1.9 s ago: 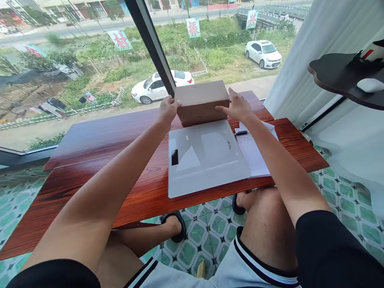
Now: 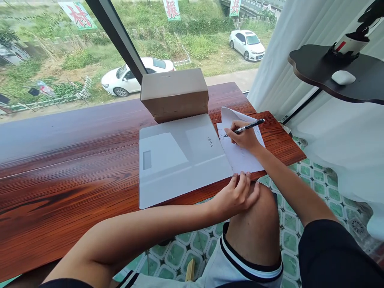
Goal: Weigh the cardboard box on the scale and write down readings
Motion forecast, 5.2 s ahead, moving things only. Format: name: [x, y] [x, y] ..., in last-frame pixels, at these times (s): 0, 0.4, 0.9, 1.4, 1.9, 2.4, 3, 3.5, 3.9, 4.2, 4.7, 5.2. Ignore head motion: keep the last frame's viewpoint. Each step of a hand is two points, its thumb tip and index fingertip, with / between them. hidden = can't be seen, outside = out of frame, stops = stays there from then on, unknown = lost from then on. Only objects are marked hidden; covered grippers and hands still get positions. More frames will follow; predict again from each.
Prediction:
black pen: [245, 128] [246, 129] [245, 128] [244, 128] [245, 127] [244, 127] [245, 127] [244, 126] [250, 132] [237, 135] [233, 139] [235, 143]
left hand: [249, 192]/[256, 184] [248, 191]/[254, 182] [249, 191]/[254, 182] [249, 191]/[253, 182] [249, 190]/[254, 182] [249, 191]/[254, 182] [249, 191]/[254, 182] [248, 190]/[254, 182] [249, 191]/[254, 182] [249, 191]/[255, 182] [247, 190]/[256, 184] [219, 234]/[229, 229]
right hand: [224, 127]/[235, 134] [224, 130]/[234, 136] [224, 128]/[233, 136] [224, 128]/[233, 136] [226, 128]/[234, 136] [225, 128]/[233, 136] [226, 127]/[234, 136] [225, 129]/[234, 137] [234, 118]/[239, 124] [231, 123]/[229, 121] [236, 126]/[226, 127] [234, 128]/[229, 130]

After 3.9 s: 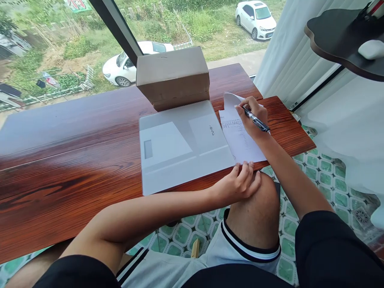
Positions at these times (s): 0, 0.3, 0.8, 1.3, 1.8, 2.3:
black pen: [255, 120] [240, 123] [236, 128] [238, 132] [238, 131] [239, 129]
left hand: [251, 181]/[257, 173] [251, 181]/[258, 173] [249, 180]/[259, 174] [220, 221]/[230, 216] [155, 185]/[168, 183] [106, 153]/[115, 147]
right hand: [238, 104]/[242, 111] [234, 110]/[232, 108] [240, 114]/[229, 114] [237, 116]/[232, 118] [236, 118]/[232, 118] [239, 114]/[236, 115]

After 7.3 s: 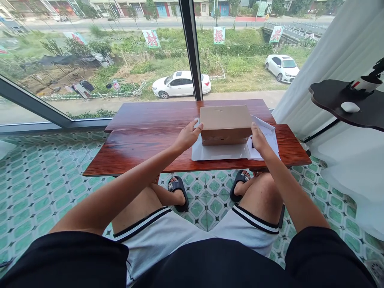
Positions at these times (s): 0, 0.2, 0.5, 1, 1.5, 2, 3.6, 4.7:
right hand: [253, 122]/[248, 122] [267, 114]/[263, 110] [228, 120]/[220, 113] [182, 170]/[175, 156] [193, 179]/[199, 170] [205, 168]/[205, 166] [201, 154]/[200, 155] [202, 156]/[201, 155]

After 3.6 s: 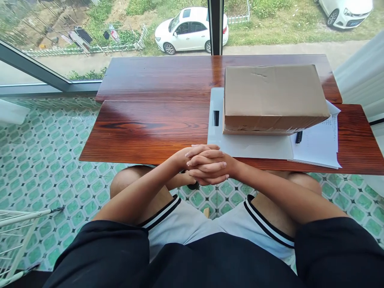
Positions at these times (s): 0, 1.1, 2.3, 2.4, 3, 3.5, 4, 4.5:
right hand: [222, 148]/[221, 151] [222, 150]/[222, 152] [222, 150]/[223, 155] [222, 149]/[223, 155] [220, 149]/[224, 155] [217, 139]/[227, 155] [222, 145]/[228, 153] [224, 148]/[228, 153]

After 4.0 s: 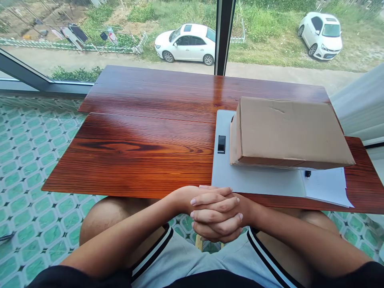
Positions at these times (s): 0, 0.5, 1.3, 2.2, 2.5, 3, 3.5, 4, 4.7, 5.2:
left hand: [207, 192]/[191, 197] [209, 190]/[189, 203] [201, 186]/[188, 198] [206, 191]/[191, 206] [204, 188]/[190, 203] [204, 189]/[185, 207] [201, 197]/[185, 216] [203, 200]/[188, 218] [202, 200]/[185, 218] [202, 201]/[184, 218]
right hand: [233, 184]/[242, 196] [235, 186]/[243, 197] [233, 185]/[245, 199] [227, 181]/[243, 200] [228, 182]/[244, 201] [231, 191]/[242, 204] [226, 200]/[244, 210] stops

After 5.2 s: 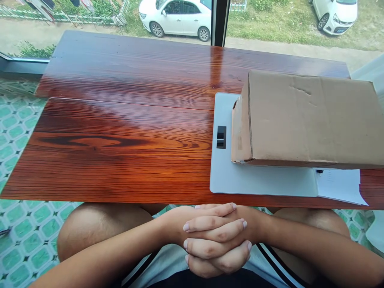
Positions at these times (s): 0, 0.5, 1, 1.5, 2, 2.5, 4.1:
right hand: [225, 204]/[249, 221] [229, 199]/[251, 218] [233, 198]/[252, 224] [232, 194]/[253, 224] [235, 195]/[255, 223] [226, 197]/[251, 225] [231, 203]/[255, 229]

